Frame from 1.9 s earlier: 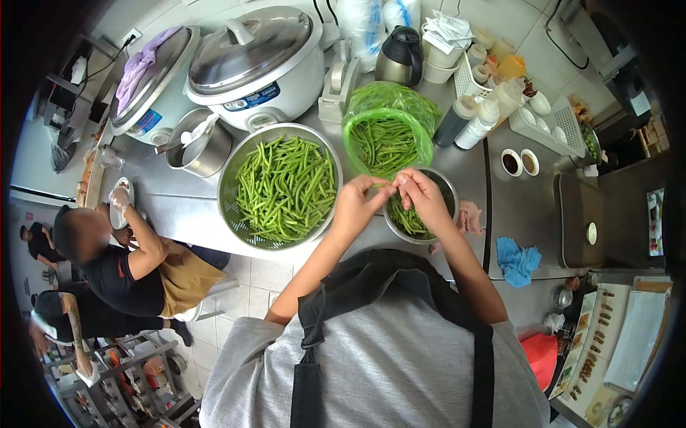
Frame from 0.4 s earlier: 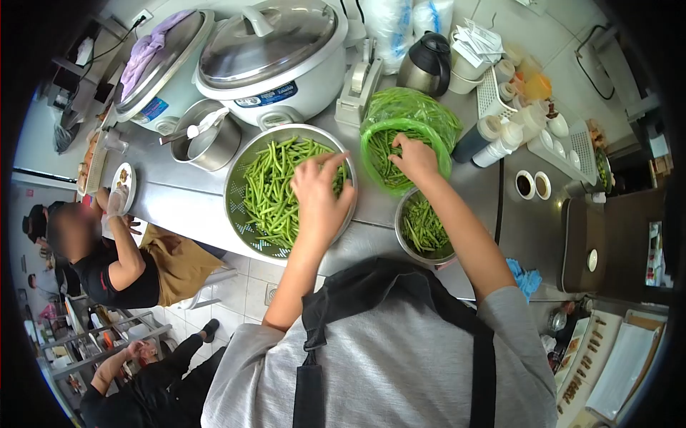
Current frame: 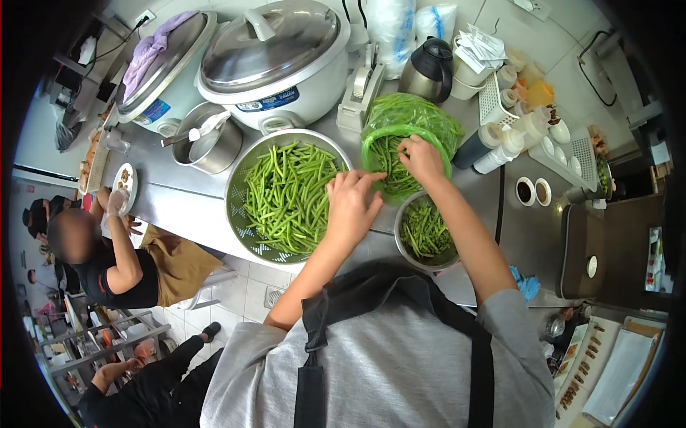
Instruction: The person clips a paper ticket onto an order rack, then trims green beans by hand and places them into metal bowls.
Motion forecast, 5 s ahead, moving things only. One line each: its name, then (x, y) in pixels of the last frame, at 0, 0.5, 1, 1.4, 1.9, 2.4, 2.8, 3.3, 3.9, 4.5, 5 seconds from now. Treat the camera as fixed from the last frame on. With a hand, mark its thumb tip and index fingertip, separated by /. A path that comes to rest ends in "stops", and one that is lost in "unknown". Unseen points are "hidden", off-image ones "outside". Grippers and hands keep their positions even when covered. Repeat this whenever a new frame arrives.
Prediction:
green bean: (403, 154) (415, 190) (406, 209) (414, 215) (388, 197) (372, 198) (366, 197) (390, 183) hidden hidden hidden
green bean: hidden hidden hidden hidden hidden hidden hidden (411, 164) (408, 193) (425, 222) (422, 236)
left hand: (375, 196)/(380, 176) (406, 197)/(408, 183) (398, 211)/(401, 199) (409, 218)/(407, 211) (399, 204)/(399, 199) (385, 201)/(388, 201) (377, 198)/(382, 197) (402, 192)/(406, 179) (403, 208)/(405, 188) (406, 225)/(419, 216) (412, 237)/(420, 227)
right hand: (402, 154)/(403, 149) (416, 190)/(416, 185) (417, 218)/(417, 223) (434, 202)/(422, 207) (420, 214)/(411, 221) (452, 218)/(445, 211) (410, 160)/(407, 155) (422, 164)/(412, 154) (414, 196)/(413, 188) (431, 247)/(438, 242) (429, 244)/(432, 249)

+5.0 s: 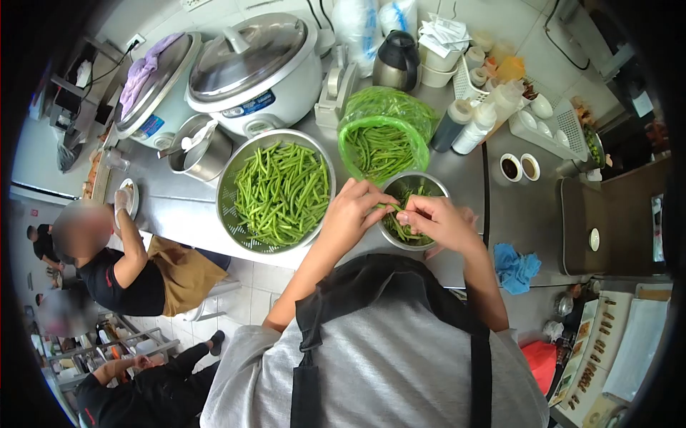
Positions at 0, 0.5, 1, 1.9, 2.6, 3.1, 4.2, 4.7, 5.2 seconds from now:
green bean: (394, 209) (376, 189) (377, 197) hidden hidden hidden hidden hidden hidden
green bean: hidden hidden hidden hidden (384, 146) (393, 187) (434, 244) (427, 232) (400, 228)
left hand: (385, 212)/(392, 201) (371, 177)/(369, 177) (369, 183)/(375, 184) (281, 188)/(263, 169) (352, 171)/(345, 146) (390, 201)/(392, 181) (423, 249)/(425, 238) (422, 241)/(424, 231) (390, 233)/(392, 226)
right hand: (402, 215)/(406, 222) (400, 203)/(386, 207) (390, 207)/(378, 224) (391, 169)/(382, 166) (382, 152)/(382, 143) (395, 185)/(391, 180) (445, 248)/(451, 243) (439, 225)/(436, 226) (411, 234)/(415, 235)

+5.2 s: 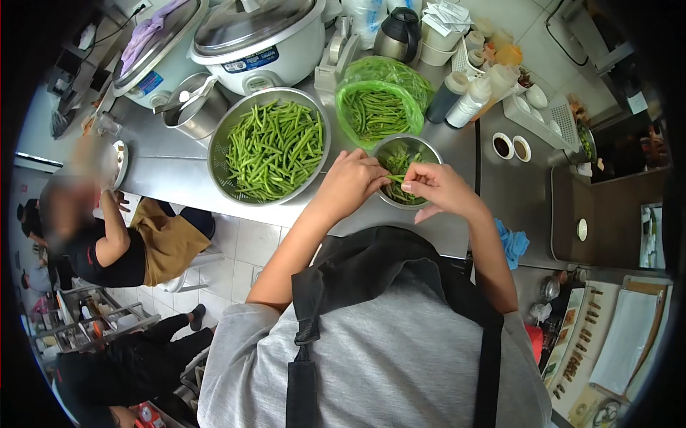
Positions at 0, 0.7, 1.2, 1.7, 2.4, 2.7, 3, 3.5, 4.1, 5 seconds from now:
green bean: (394, 178) (334, 143) (343, 142) (333, 138) (366, 141) (370, 142) hidden hidden hidden hidden
green bean: hidden hidden hidden hidden hidden hidden hidden hidden (378, 131) (372, 146)
left hand: (384, 182)/(386, 176) (333, 140)/(347, 142) (341, 143)/(353, 142) (332, 135)/(346, 132) (364, 140)/(378, 136) (356, 135)/(370, 133) (280, 115)/(273, 103) (289, 113)/(285, 93) (373, 119)/(385, 125) (365, 131)/(374, 129)
right hand: (406, 183)/(410, 186) (394, 164)/(402, 162) (362, 151)/(353, 166) (403, 152)/(398, 160) (384, 158)/(373, 167) (390, 154)/(380, 158) (412, 159)/(413, 159) (357, 113)/(369, 112) (380, 121)/(379, 128) (379, 160)/(375, 175)

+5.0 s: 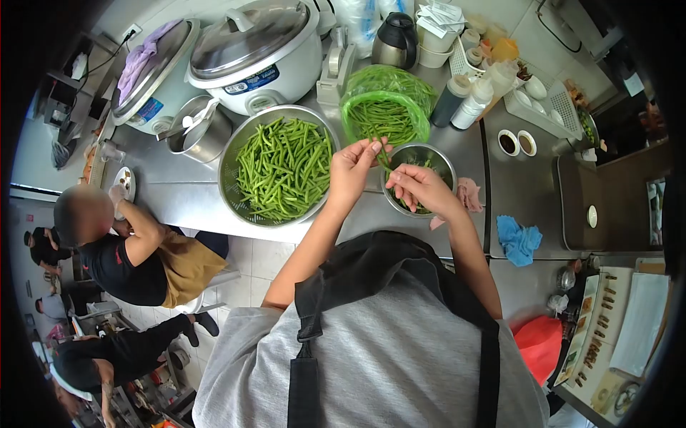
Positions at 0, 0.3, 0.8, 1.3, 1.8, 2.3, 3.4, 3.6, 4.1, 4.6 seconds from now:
green bean: (384, 160) (390, 163) (393, 152) (393, 155) (396, 162) (393, 175) (398, 169) (396, 177) (367, 177) hidden
left hand: (376, 146)/(384, 142) (382, 149)/(390, 146) (377, 142)/(389, 137) (381, 146)/(392, 144) (383, 146)/(392, 145) (381, 161)/(394, 159) (389, 174)/(388, 168) (399, 170)/(405, 170) (371, 160)/(381, 164) (169, 190)/(158, 175)
right hand: (393, 174)/(390, 189) (399, 171)/(396, 188) (414, 160)/(405, 172) (426, 165)/(413, 166) (402, 180)/(399, 179) (401, 193)/(396, 195) (412, 172)/(414, 174) (417, 162)/(411, 165) (427, 156)/(420, 157) (379, 126)/(391, 131)

